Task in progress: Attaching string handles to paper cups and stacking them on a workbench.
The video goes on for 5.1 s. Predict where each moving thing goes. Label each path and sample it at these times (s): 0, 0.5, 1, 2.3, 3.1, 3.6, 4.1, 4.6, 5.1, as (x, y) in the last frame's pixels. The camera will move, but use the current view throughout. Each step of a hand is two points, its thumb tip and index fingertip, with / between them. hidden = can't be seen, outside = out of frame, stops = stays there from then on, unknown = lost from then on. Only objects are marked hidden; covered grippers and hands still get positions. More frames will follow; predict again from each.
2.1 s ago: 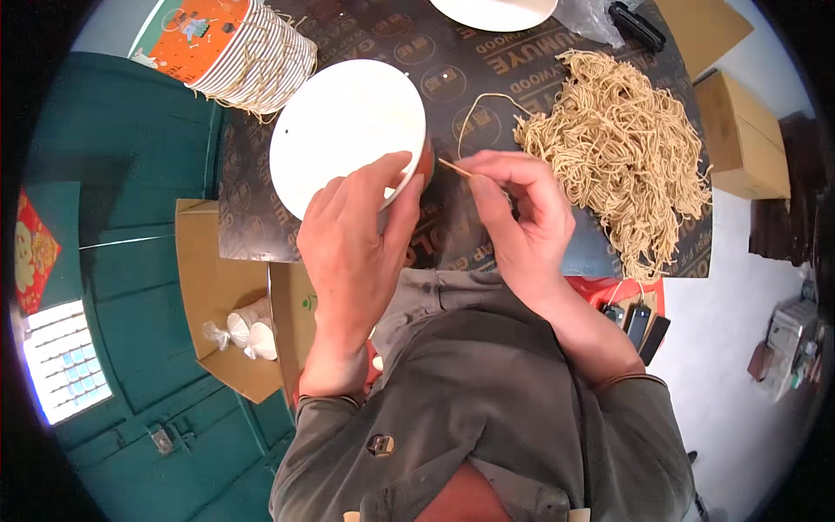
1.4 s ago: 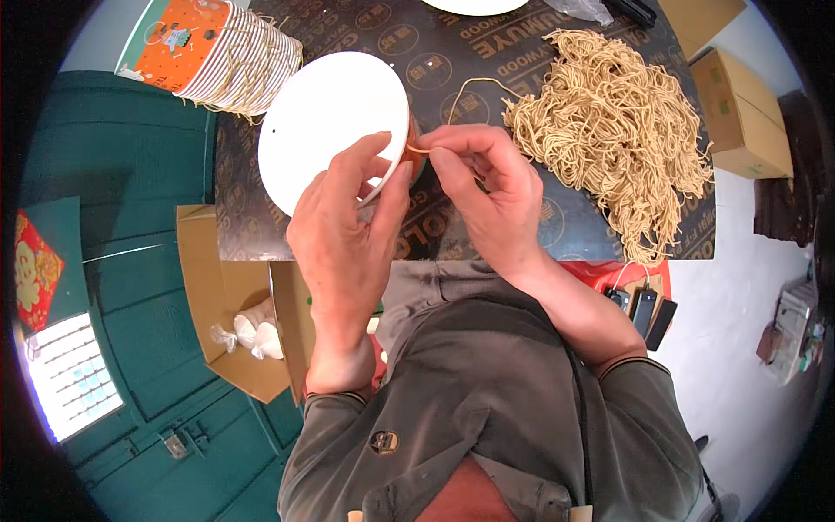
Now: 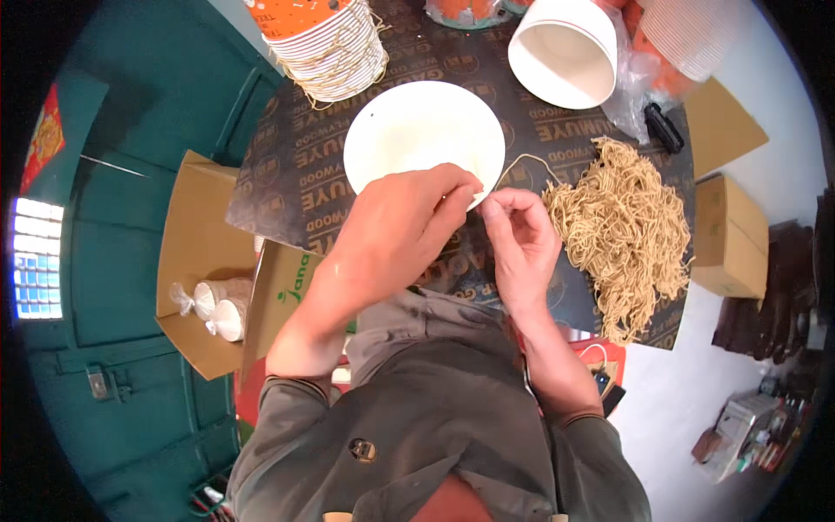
orange paper cup with white interior: (424, 144) (420, 166) (417, 165) (415, 176) (423, 174) (423, 164) (415, 163) (409, 163) (417, 173)
tan piece of string: (514, 162) (511, 160) (509, 159) (523, 192) (516, 180) (501, 184) (501, 173) (496, 173) (478, 135)
left hand: (468, 202)/(468, 186) (473, 188)/(465, 181) (482, 179)/(484, 171) (503, 187)/(502, 186) (515, 187)/(507, 203) (497, 178)/(496, 176) (487, 188)/(493, 174) (487, 174)/(492, 162) (486, 181)/(486, 174)
right hand: (487, 207)/(488, 201) (497, 204)/(499, 192) (497, 190)/(501, 182) (535, 154)/(528, 128) (530, 188)/(532, 176) (510, 192)/(514, 186) (497, 185)/(498, 179) (500, 182)/(495, 173) (487, 98)/(444, 63)

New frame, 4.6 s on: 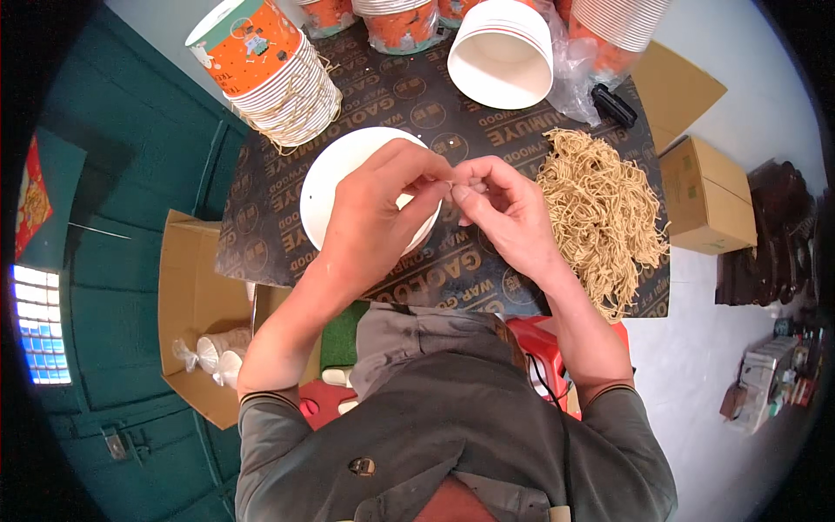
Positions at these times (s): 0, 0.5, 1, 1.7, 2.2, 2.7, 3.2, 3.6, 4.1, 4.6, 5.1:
orange paper cup with white interior: (370, 192) (381, 199) (382, 202) (383, 200) (387, 200) (385, 200) (388, 193) (392, 187) (394, 191) (397, 194) (405, 191)
tan piece of string: (450, 185) (426, 153) (396, 173) (405, 170) (440, 186) (452, 145) (471, 148) (490, 181) (494, 183) (479, 196) (486, 189)
left hand: (441, 188)/(443, 175) (443, 194)/(442, 188) (446, 193)/(446, 183) (440, 185)/(441, 185) (409, 159)/(418, 172) (465, 163)/(469, 162) (461, 169)/(459, 147) (466, 200)/(466, 195) (475, 199)/(466, 197) (467, 188)/(465, 201) (478, 207)/(470, 205)
right hand: (457, 192)/(451, 185) (425, 119)/(383, 95) (465, 173)/(462, 189) (474, 202)/(472, 207) (486, 218)/(484, 223) (487, 207)/(491, 202) (482, 198)/(482, 193) (483, 206)/(485, 199) (488, 209)/(489, 200) (490, 221)/(492, 217) (490, 207)/(497, 199)

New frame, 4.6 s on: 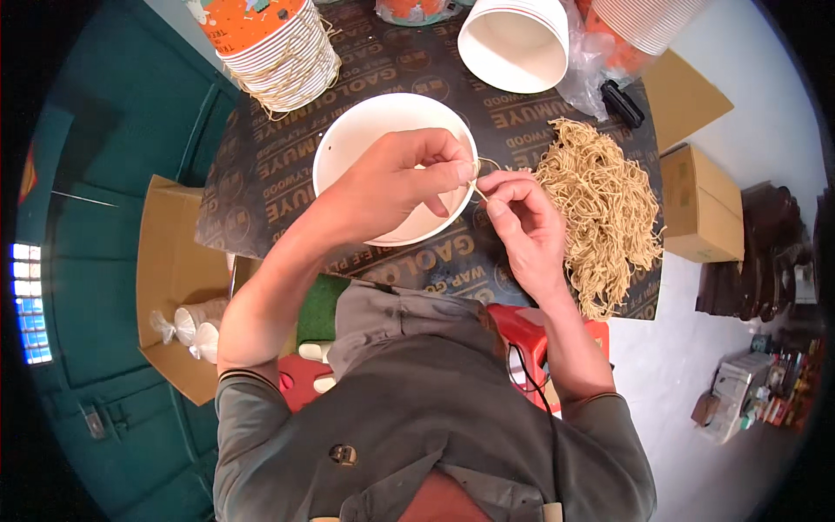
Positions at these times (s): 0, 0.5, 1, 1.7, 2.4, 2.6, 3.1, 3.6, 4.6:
left hand: (471, 169)/(466, 182) (481, 190)/(472, 187) (482, 195)/(475, 194) (466, 191)/(467, 181) (465, 196)/(468, 190) (466, 195)/(469, 188) (461, 205)/(470, 189) (467, 204)/(463, 198) (477, 207)/(476, 181)
right hand: (489, 206)/(492, 202) (493, 192)/(502, 184) (496, 190)/(498, 181) (492, 197)/(500, 188) (491, 199)/(495, 191) (494, 198)/(498, 190) (486, 198)/(485, 198) (475, 217)/(483, 194) (511, 182)/(512, 172)

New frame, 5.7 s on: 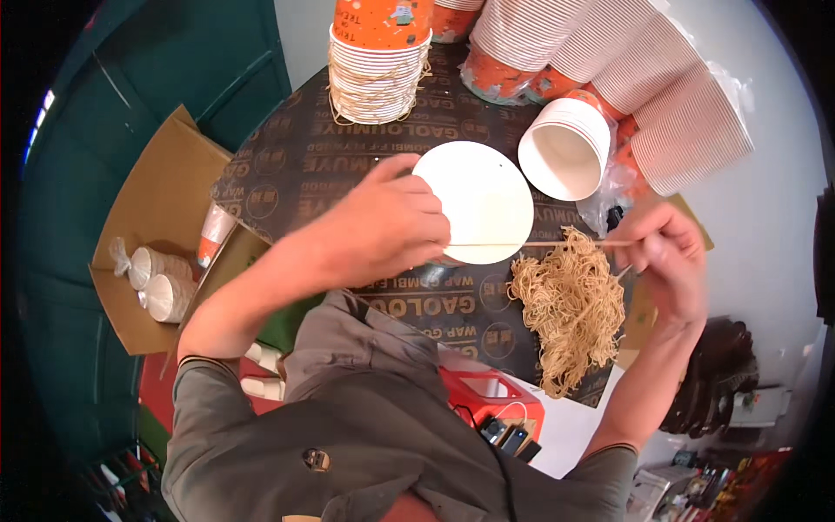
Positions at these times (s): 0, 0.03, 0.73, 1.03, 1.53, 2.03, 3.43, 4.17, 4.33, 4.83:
orange paper cup with white interior: (472, 204) (470, 205) (429, 213) (429, 213) (429, 213) (429, 213) (431, 203) (409, 195) (412, 197) (420, 197)
tan piece of string: (538, 244) (536, 238) (515, 214) (526, 200) (482, 229) (469, 175) (498, 222) (484, 200) (482, 198) (470, 230)
left hand: (437, 250)/(437, 244) (424, 247)/(426, 241) (479, 225)/(510, 174) (511, 211)/(513, 219) (477, 160)/(507, 139) (483, 255)/(484, 227) (480, 245)/(482, 236) (430, 241)/(426, 220) (426, 236)/(426, 210) (432, 238)/(436, 211)
right hand: (642, 245)/(625, 234) (662, 237)/(640, 227) (620, 195)/(590, 168) (598, 213)/(585, 184) (480, 246)/(475, 234) (517, 239)/(504, 229) (514, 243)/(516, 236) (505, 241)/(514, 240) (494, 245)/(504, 245) (486, 245)/(497, 244)

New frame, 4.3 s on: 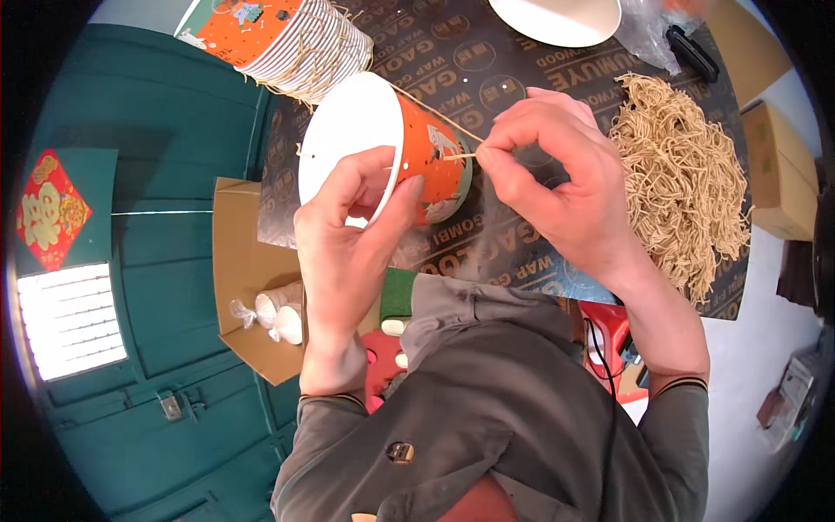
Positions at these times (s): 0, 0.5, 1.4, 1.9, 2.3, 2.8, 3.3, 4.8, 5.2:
orange paper cup with white interior: (384, 151) (389, 148) (386, 141) (387, 150) (384, 156) (386, 155) (388, 162) (417, 162) (416, 155)
tan piece of string: (434, 112) (436, 163) (442, 166) (466, 122) (467, 96) (469, 123) (466, 126) (498, 116) (508, 126)
left hand: (412, 187)/(397, 160) (419, 188)/(405, 156) (441, 189)/(423, 147) (448, 177)/(456, 171) (443, 163)/(441, 163) (461, 142)/(462, 145) (461, 144)/(471, 134) (506, 125)/(515, 144) (486, 111)/(507, 120)
right hand: (491, 158)/(504, 153) (477, 165)/(483, 159) (469, 168)/(476, 161) (481, 169)/(487, 160) (522, 132)/(515, 111) (485, 139)/(469, 118) (488, 125)/(463, 104) (516, 92)/(500, 62) (526, 137)/(518, 97)

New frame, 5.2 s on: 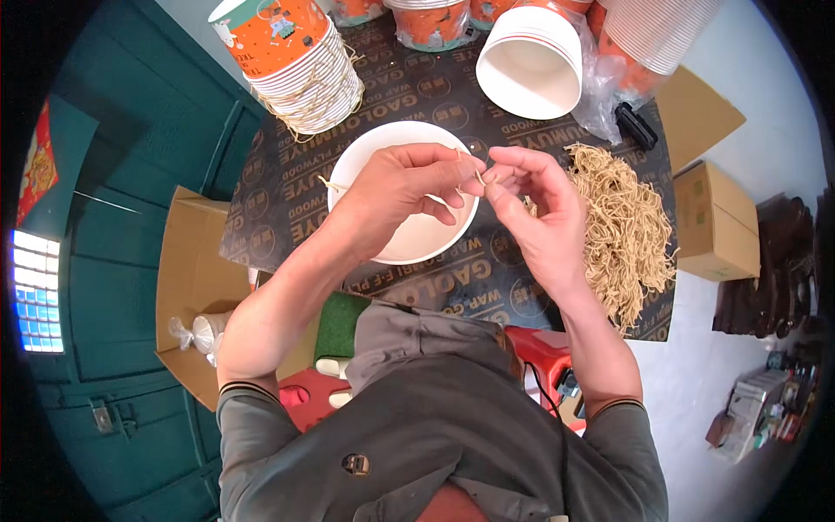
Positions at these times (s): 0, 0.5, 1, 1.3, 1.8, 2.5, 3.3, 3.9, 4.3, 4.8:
orange paper cup with white interior: (403, 193) (403, 192) (396, 183) (386, 185) (390, 184) (395, 184) (394, 186) (387, 177) (375, 171) (380, 169)
tan piece of string: (479, 179) (473, 192) (450, 140) (461, 149) (457, 149) (434, 150) (426, 157) (437, 153) (404, 201) (392, 178)
left hand: (466, 165)/(477, 174) (467, 181)/(470, 179) (455, 172)/(457, 156) (458, 172)/(459, 157) (459, 172)/(462, 160) (423, 135)/(433, 145) (462, 146)/(469, 154) (426, 124)/(432, 131) (439, 196)/(432, 196) (433, 186)/(434, 193)
right hand: (492, 189)/(490, 157) (500, 184)/(496, 159) (472, 188)/(475, 183) (475, 186)/(467, 176) (476, 176)/(474, 178) (481, 177)/(479, 182) (477, 184)/(471, 170) (455, 192)/(451, 192) (443, 201)/(442, 190) (445, 207)/(447, 175)

